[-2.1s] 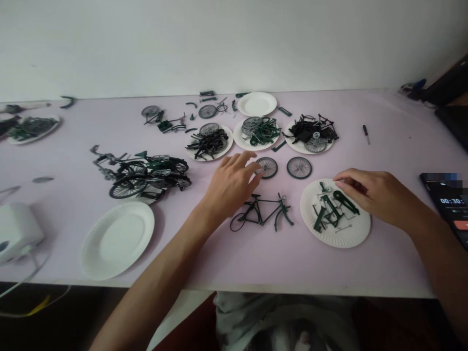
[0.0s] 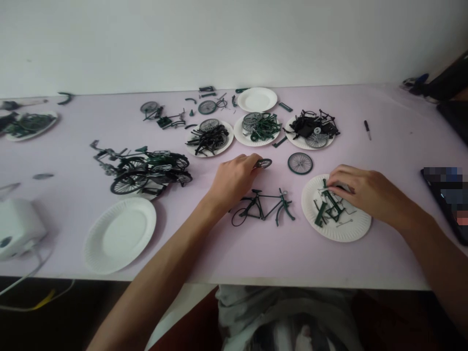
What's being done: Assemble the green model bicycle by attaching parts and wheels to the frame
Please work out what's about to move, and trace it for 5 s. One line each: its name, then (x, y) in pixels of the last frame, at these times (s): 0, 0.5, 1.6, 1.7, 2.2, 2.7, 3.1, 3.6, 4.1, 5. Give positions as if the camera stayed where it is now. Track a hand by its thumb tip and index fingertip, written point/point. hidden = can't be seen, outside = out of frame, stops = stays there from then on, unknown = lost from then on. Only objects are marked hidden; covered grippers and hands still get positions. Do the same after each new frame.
spoked model bicycle wheel: (263, 163) (263, 166) (266, 169) (267, 166) (273, 169) (304, 191) (306, 191) (311, 205) stops
left hand: (259, 168)/(257, 165) (257, 170)/(256, 171) (260, 171)/(260, 172) (264, 170)/(261, 171) (280, 173)/(279, 167) (303, 199)/(317, 171) (294, 193)/(308, 190) (302, 202)/(308, 203) (303, 204)/(308, 206) (305, 201)/(308, 200)
right hand: (329, 188)/(329, 190) (331, 191)/(330, 189) (334, 183)/(328, 184) (336, 181)/(329, 183) (330, 185)/(326, 186) (313, 202)/(312, 200) (326, 196)/(325, 195) (319, 204)/(315, 205) (315, 199)/(307, 200) (321, 202)/(309, 199)

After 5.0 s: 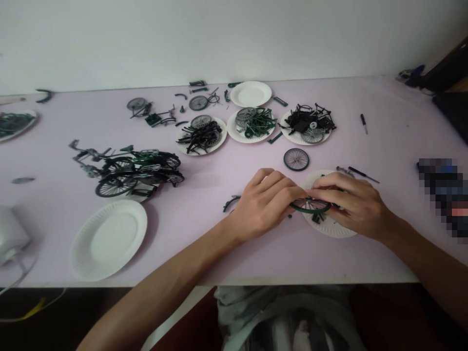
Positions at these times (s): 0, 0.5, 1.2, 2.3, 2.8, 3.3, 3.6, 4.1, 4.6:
spoked model bicycle wheel: (310, 204) (310, 206) (307, 208) (290, 183) (260, 164) (250, 161) (251, 159) (252, 162) (252, 164)
left hand: (301, 198)/(305, 197) (298, 197)/(305, 197) (298, 199)/(306, 197) (277, 177)/(286, 181) (251, 161)/(258, 162) (229, 161)/(252, 154) (237, 160)/(253, 159) (246, 161)/(253, 161) (249, 161)/(254, 160)
right hand: (318, 199)/(306, 196) (320, 198)/(307, 199) (320, 201)/(305, 199) (331, 188)/(330, 181) (339, 175)/(336, 175) (333, 178)/(329, 178) stops

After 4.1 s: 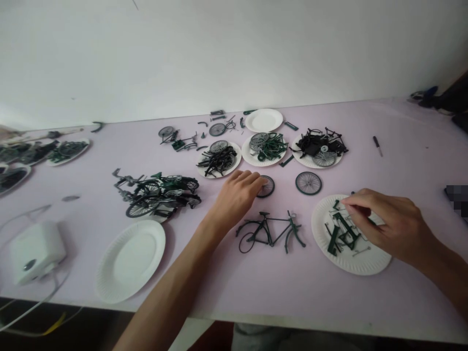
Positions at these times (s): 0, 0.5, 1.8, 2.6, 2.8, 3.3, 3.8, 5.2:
left hand: (259, 186)/(266, 185) (261, 185)/(266, 184) (263, 187)/(266, 184) (263, 185)/(265, 184) (262, 185)/(264, 182) (262, 182)/(267, 180) (311, 234)/(318, 234) (286, 212)/(296, 213)
right hand: (349, 206)/(346, 209) (352, 208)/(347, 208) (361, 191)/(357, 189) (365, 189)/(360, 188) (365, 187)/(358, 186) (361, 201)/(363, 202) (342, 214)/(342, 211) (343, 210)/(345, 210)

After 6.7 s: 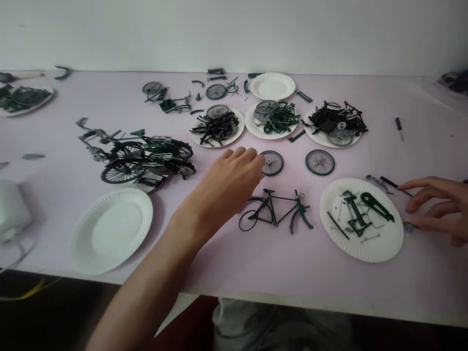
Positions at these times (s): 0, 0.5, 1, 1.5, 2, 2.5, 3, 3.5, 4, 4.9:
small silver crank sprocket: (409, 227) hidden hidden hidden (279, 210) (277, 221) (277, 217) stops
left hand: (261, 174)/(259, 174) (269, 179)/(267, 177) (328, 211)/(329, 200) (328, 221)/(333, 218) (281, 215)/(294, 218) (275, 222)/(286, 230) (276, 219)/(280, 223) (259, 213)/(251, 213) (254, 224)/(254, 223) (252, 228)/(264, 223)
right hand: (401, 218)/(402, 192) (400, 207)/(405, 190) unknown

